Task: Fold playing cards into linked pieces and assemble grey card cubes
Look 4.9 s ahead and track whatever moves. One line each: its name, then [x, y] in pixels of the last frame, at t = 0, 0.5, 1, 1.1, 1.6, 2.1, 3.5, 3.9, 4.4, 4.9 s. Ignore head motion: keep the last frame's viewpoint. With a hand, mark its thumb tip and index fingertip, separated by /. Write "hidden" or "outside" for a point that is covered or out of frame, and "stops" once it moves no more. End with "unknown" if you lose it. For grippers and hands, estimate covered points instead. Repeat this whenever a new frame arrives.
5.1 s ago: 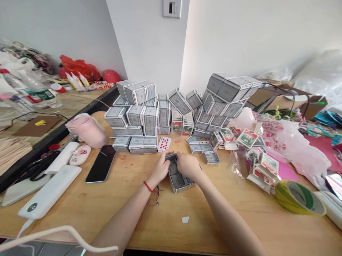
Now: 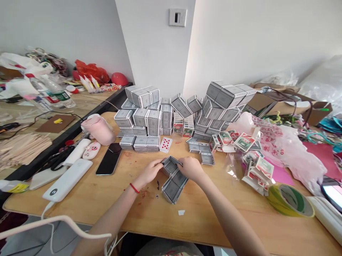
grey L-shaped playing-card box: [174, 181] [170, 182] [172, 174] [173, 174] [173, 177] [176, 169] [179, 173] [178, 160] [173, 152] [176, 149]
flat linked grey card piece: [203, 152] [203, 152] [203, 152] [203, 152] [203, 152] [203, 152] [193, 152] [196, 150] [191, 140] [191, 142]
left hand: [163, 164]/[168, 159] [166, 161]/[170, 156] [163, 167]/[168, 169] [165, 165]/[169, 167] [170, 168]/[171, 168] [171, 165]/[168, 167] [179, 204]/[174, 186] [173, 175]/[167, 158] [176, 139]/[175, 132] [172, 128]/[173, 127]
right hand: [179, 164]/[181, 167] [180, 165]/[179, 165] [176, 168]/[176, 153] [176, 168]/[176, 155] [178, 165]/[181, 163] [201, 157]/[202, 154] [189, 157]/[193, 150] [196, 150]/[198, 142] [193, 138]/[189, 128] [193, 137]/[191, 127]

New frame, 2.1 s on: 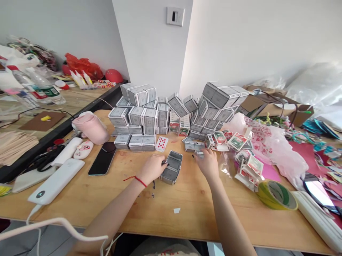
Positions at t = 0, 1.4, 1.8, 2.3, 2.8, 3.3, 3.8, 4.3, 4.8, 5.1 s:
grey L-shaped playing-card box: [172, 168] [175, 171] [174, 158] [169, 151] [172, 148] [168, 148] [170, 149] stops
flat linked grey card piece: [196, 148] [188, 151] [192, 149] [188, 138] [189, 139] [182, 141] [182, 142] [183, 138] [182, 142] [183, 143]
left hand: [167, 164]/[164, 166] [174, 202]/[170, 185] [169, 173]/[163, 157] [172, 138]/[172, 131] [169, 126]/[170, 125] [166, 126]/[166, 126] stops
right hand: [196, 155]/[198, 152] [185, 155]/[189, 149] [192, 149]/[193, 141] [190, 136]/[186, 127] [190, 136]/[187, 126] [185, 139]/[184, 129] [185, 139]/[183, 129] [182, 142]/[181, 130] [181, 148]/[183, 128] [183, 150]/[183, 129]

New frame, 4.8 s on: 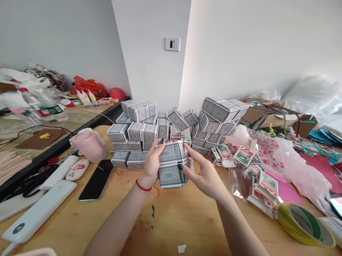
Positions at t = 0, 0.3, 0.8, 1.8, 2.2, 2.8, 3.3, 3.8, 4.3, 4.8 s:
flat linked grey card piece: [184, 162] [186, 163] [185, 161] [184, 155] [182, 155] [183, 155] [183, 153] [182, 158] stops
left hand: [165, 142]/[166, 143] [166, 144]/[168, 144] [164, 142]/[166, 142] [163, 141]/[166, 141] [161, 142]/[164, 141] [162, 142]/[165, 142] [163, 148]/[166, 145] [167, 159]/[170, 151] [169, 161]/[172, 150] [169, 161]/[173, 148]
right hand: [184, 167]/[184, 144] [186, 170]/[185, 146] [183, 168]/[184, 144] [183, 164]/[182, 144] [181, 165]/[180, 145] [181, 164]/[181, 144] [184, 163]/[186, 142] [187, 165]/[184, 147] [186, 166]/[182, 151] [187, 166]/[184, 148]

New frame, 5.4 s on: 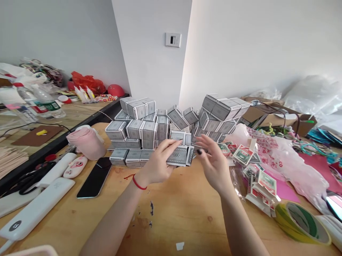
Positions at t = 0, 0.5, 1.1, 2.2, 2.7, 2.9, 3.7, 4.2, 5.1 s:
grey L-shaped playing-card box: [180, 150] [184, 140] [176, 140] [179, 141] [179, 141] [179, 142] [174, 150] stops
flat linked grey card piece: [189, 150] [196, 141] [188, 141] [191, 140] [190, 141] [190, 141] [185, 150] [183, 149] [183, 148]
left hand: [177, 161]/[184, 142] [184, 172]/[184, 152] [175, 145]/[177, 140] [180, 149]/[180, 139] [180, 149]/[179, 138] [180, 148]/[180, 139] [172, 153]/[177, 146] [170, 152]/[176, 147] [169, 149]/[170, 155]
right hand: [200, 151]/[202, 136] [196, 146]/[188, 138] [194, 152]/[196, 136] unknown

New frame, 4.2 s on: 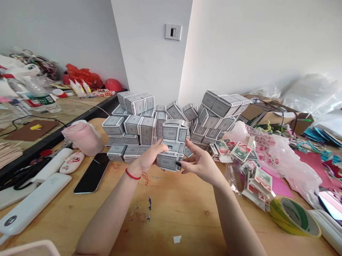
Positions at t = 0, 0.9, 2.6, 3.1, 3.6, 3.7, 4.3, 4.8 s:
grey L-shaped playing-card box: [172, 146] [172, 144] [172, 152] [174, 156] [172, 156] [173, 156] [173, 156] [167, 163]
flat linked grey card piece: [182, 146] [182, 144] [184, 155] [184, 158] [184, 156] [184, 156] [183, 159] [175, 170]
left hand: [169, 148]/[175, 143] [168, 146]/[169, 151] [176, 150]/[178, 135] [167, 168]/[177, 137] [169, 151]/[175, 142] [168, 150]/[175, 141] [170, 151]/[176, 142] [164, 159]/[175, 149]
right hand: [180, 164]/[186, 139] [179, 156]/[182, 138] [182, 167]/[195, 132] [181, 164]/[186, 138] [183, 160]/[186, 138] [184, 160]/[186, 139] [190, 164]/[188, 141] [191, 162]/[186, 155]

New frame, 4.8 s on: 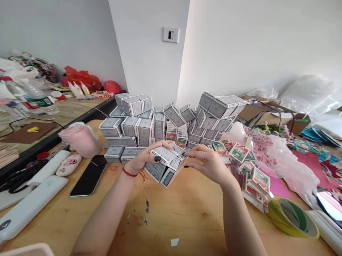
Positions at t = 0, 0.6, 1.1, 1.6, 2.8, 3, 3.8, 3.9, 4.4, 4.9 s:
grey L-shaped playing-card box: [164, 165] [162, 169] [162, 173] [164, 174] [168, 157] [168, 155] [169, 156] stops
flat linked grey card piece: [172, 171] [170, 176] [169, 179] [170, 180] [179, 161] stops
left hand: [160, 161]/[172, 151] [161, 161]/[174, 154] [162, 164]/[174, 157] [164, 166]/[177, 158] [166, 170]/[172, 145] [167, 165]/[171, 144] [168, 160]/[172, 143] [168, 160]/[173, 144] [166, 153]/[174, 142] [168, 153]/[175, 143]
right hand: [187, 164]/[183, 156] [186, 168]/[180, 166] [185, 172]/[181, 171] [186, 172]/[186, 169] [186, 160]/[185, 140] [184, 174]/[184, 138] [180, 169]/[182, 146] [180, 168]/[183, 147] [182, 157]/[182, 145] [182, 157]/[183, 147]

